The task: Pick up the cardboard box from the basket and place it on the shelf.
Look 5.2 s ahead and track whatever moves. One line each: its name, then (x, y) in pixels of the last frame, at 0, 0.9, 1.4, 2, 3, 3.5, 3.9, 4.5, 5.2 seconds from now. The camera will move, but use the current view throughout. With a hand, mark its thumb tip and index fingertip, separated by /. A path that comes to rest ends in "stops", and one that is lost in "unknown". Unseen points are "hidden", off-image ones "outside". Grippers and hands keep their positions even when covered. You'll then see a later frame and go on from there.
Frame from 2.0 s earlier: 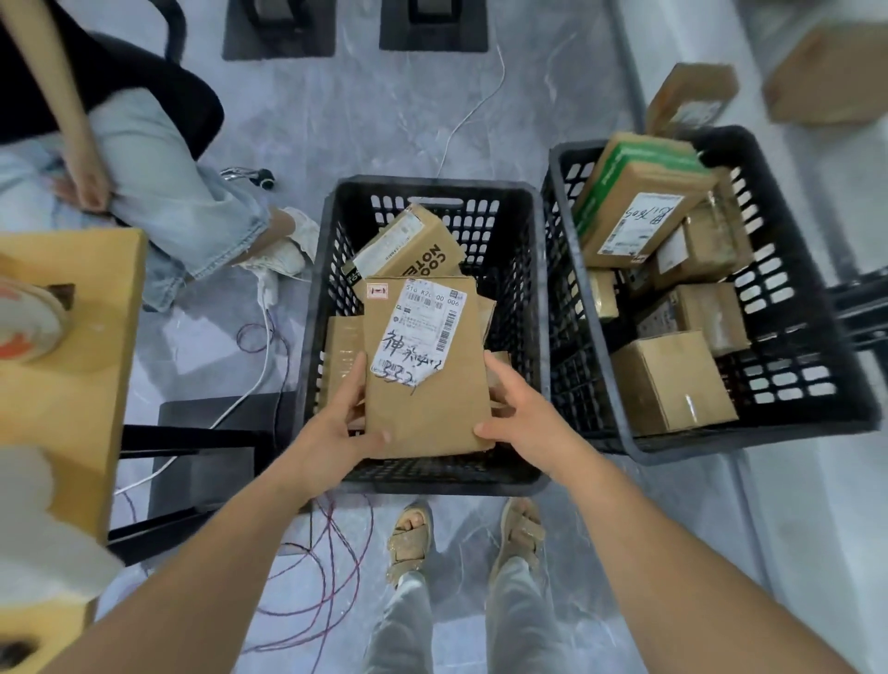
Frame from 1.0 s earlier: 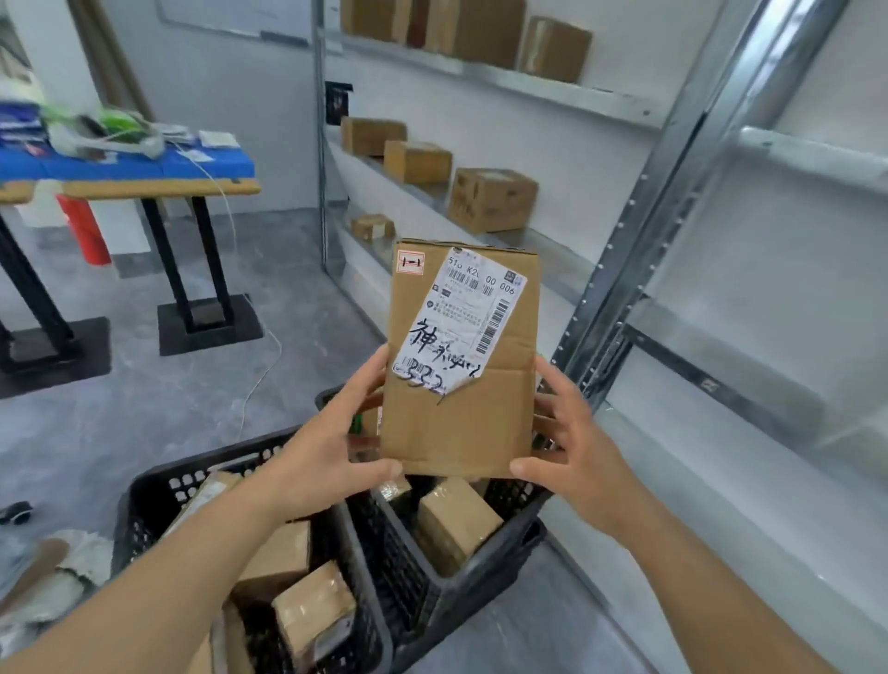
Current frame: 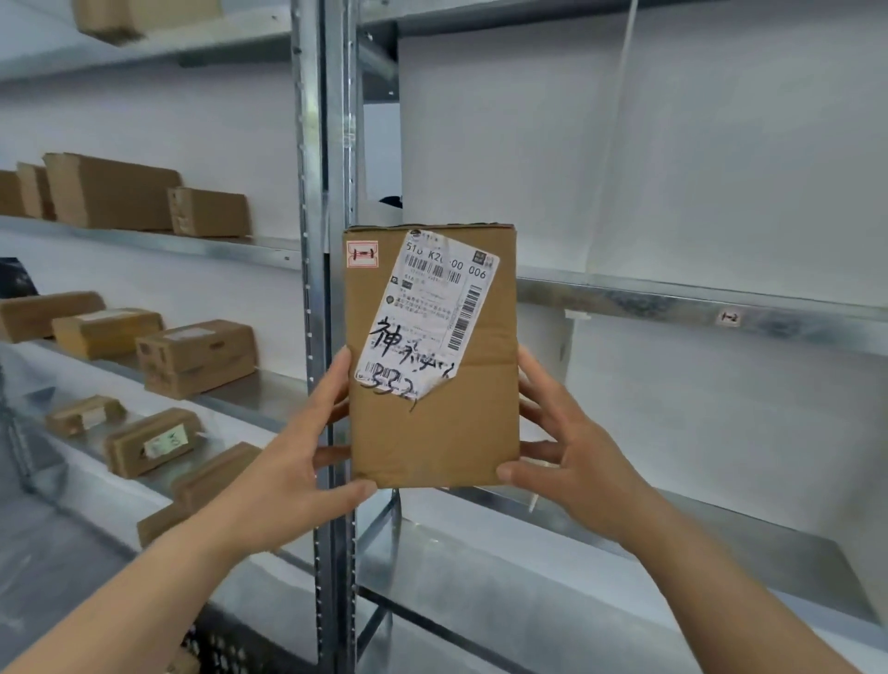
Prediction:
cardboard box with handwritten label and 1-1 sticker: (433, 356) (417, 174) (409, 173) (412, 195) (429, 203) hidden hidden hidden hidden
left hand: (380, 480)/(343, 342) (394, 273)/(369, 173) (388, 245)/(376, 164) (391, 250)/(382, 189) (394, 388)/(376, 362) outside/(228, 635) outside outside unknown
right hand: (491, 467)/(514, 344) (466, 269)/(485, 176) (442, 246)/(469, 170) (451, 252)/(467, 191) (413, 418)/(408, 401) outside/(305, 604) outside outside outside

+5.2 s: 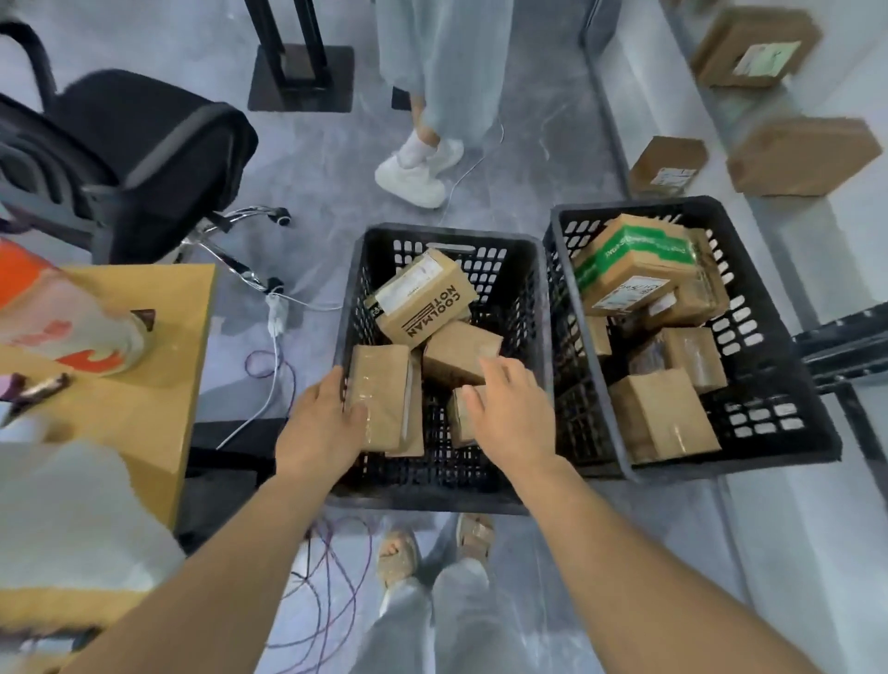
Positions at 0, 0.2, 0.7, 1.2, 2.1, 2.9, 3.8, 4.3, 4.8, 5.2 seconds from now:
cardboard box with white label and 1-2 sticker: (379, 396) (379, 396) (379, 393) (399, 386) (460, 368) (465, 329) (762, 214) hidden hidden hidden
left hand: (359, 398)/(343, 368) (361, 404)/(349, 380) (384, 413)/(365, 389) (399, 388)/(372, 364) (439, 375)/(434, 341) (445, 378)/(433, 300) (644, 343)/(705, 132) unknown
right hand: (469, 383)/(483, 358) (446, 394)/(456, 376) (413, 411)/(418, 397) (422, 395)/(419, 382) (483, 393)/(500, 355) (493, 386)/(512, 307) (787, 399)/outside unknown

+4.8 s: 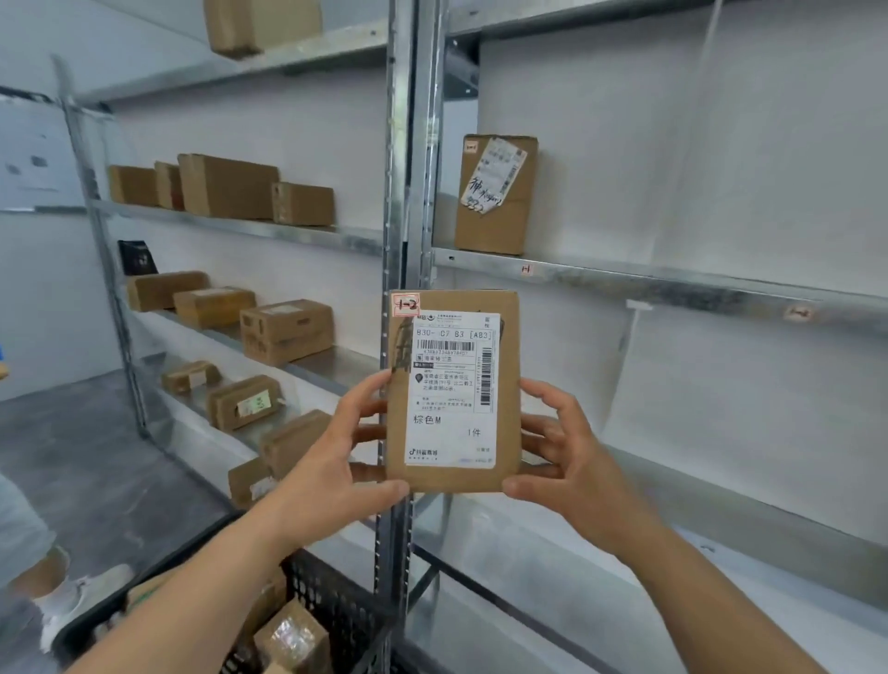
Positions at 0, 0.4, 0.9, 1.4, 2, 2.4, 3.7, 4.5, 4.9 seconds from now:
cardboard box with white label and 1-2 sticker: (454, 391) (547, 380) (604, 338) (708, 273) (810, 205) (780, 219) (764, 256) hidden hidden
left hand: (413, 491)/(394, 368) (502, 467)/(496, 356) (551, 409)/(553, 312) (640, 351)/(648, 248) (738, 283)/(751, 190) (724, 279)/(737, 199) (598, 423)/(586, 417) (422, 610)/(383, 560) outside
right hand: (498, 489)/(514, 387) (589, 479)/(611, 379) (631, 426)/(667, 338) (738, 372)/(788, 278) (834, 291)/outside (808, 272)/(834, 233) (609, 443)/(614, 431) (431, 605)/(424, 537) outside/(221, 654)

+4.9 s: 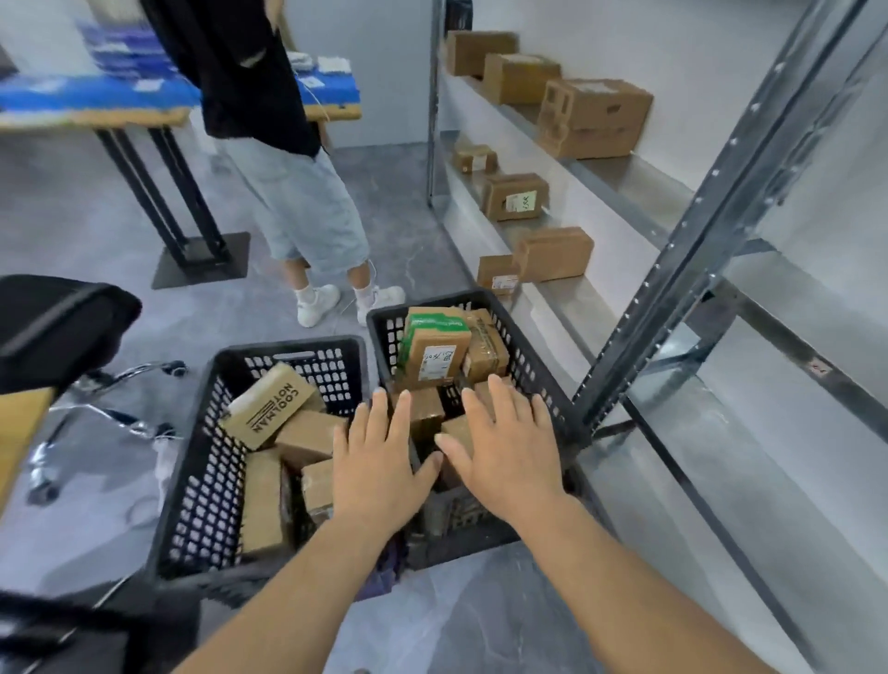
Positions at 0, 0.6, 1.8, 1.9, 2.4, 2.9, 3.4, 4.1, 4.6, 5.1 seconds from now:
COOLMAN cardboard box with 2-3 sticker: (272, 406) (272, 406) (261, 398) (264, 400) (287, 412) (293, 413) (298, 416) (282, 330) (313, 225) (390, 179)
left hand: (438, 442)/(400, 382) (265, 443)/(236, 407) (228, 404)/(221, 424) (228, 409)/(219, 420) (256, 434)/(237, 424) (278, 443)/(269, 409) (280, 455)/(263, 411) (268, 385)/(245, 325) (277, 292)/(261, 218) (305, 264)/(317, 167)
right hand: (440, 426)/(465, 382) (304, 422)/(317, 398) (279, 378)/(293, 361) (279, 380)/(290, 367) (312, 390)/(326, 370) (304, 435)/(319, 400) (316, 440)/(321, 393) (315, 368)/(303, 314) (344, 292)/(347, 220) (416, 300)/(438, 182)

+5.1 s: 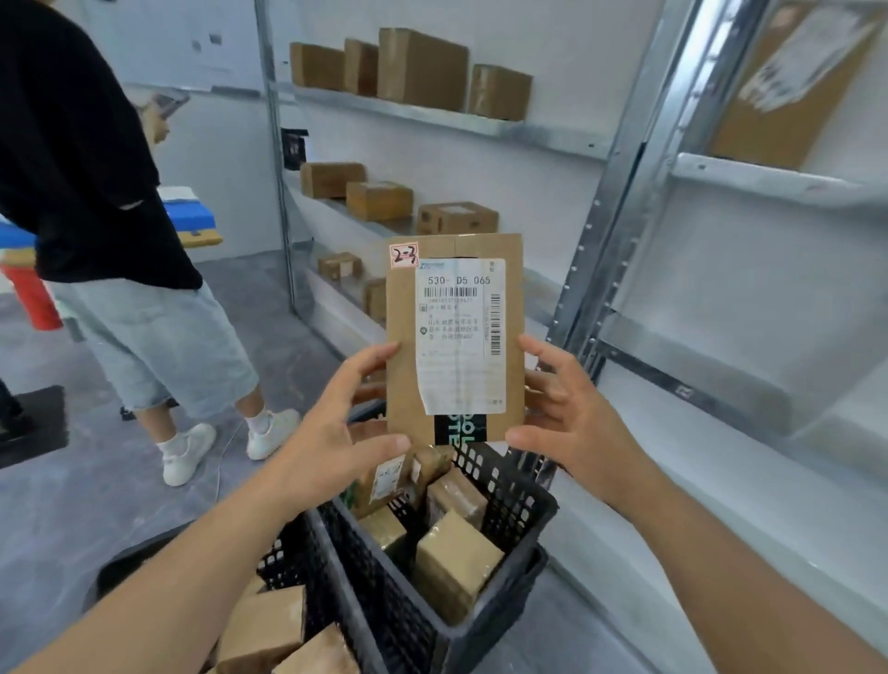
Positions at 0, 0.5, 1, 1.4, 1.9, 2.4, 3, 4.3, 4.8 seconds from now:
COOLMAN cardboard box with 2-3 sticker: (455, 339) (738, 335) outside outside outside outside hidden outside outside
left hand: (411, 439)/(399, 343) (690, 433)/(706, 330) outside outside outside outside unknown
right hand: (505, 441)/(513, 339) (811, 469)/(863, 357) outside outside outside unknown

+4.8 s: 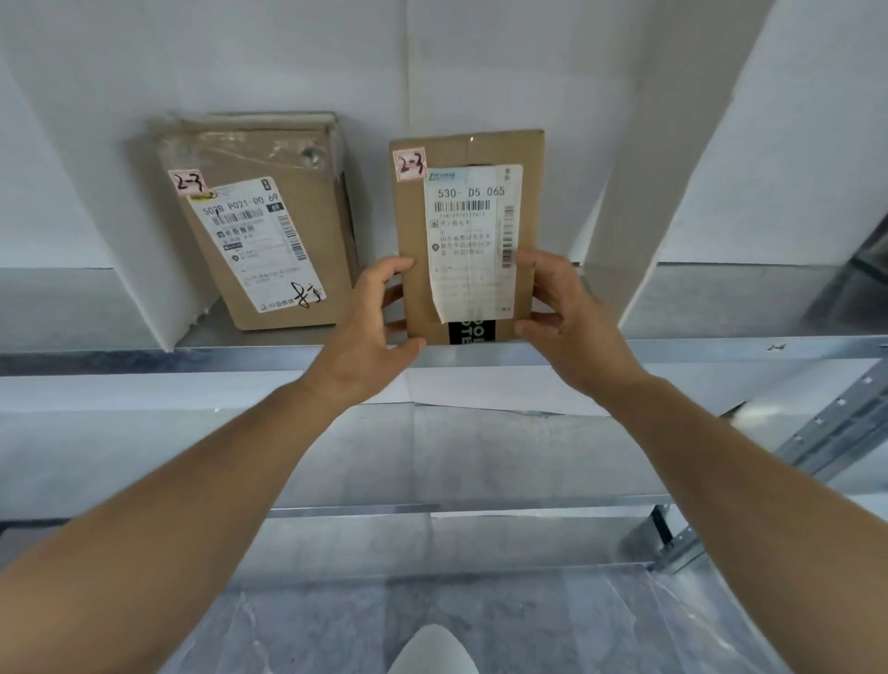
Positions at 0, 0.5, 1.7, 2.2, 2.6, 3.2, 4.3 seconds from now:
COOLMAN cardboard box with 2-3 sticker: (466, 238) (488, 243) (494, 242) (494, 242) (494, 242) hidden hidden
left hand: (426, 339)/(415, 261) (436, 316)/(424, 266) (407, 432)/(384, 383) (138, 653)/(125, 622) outside unknown
right hand: (516, 326)/(511, 259) (526, 307)/(516, 279) (473, 470)/(479, 440) (240, 615)/(265, 532) outside unknown

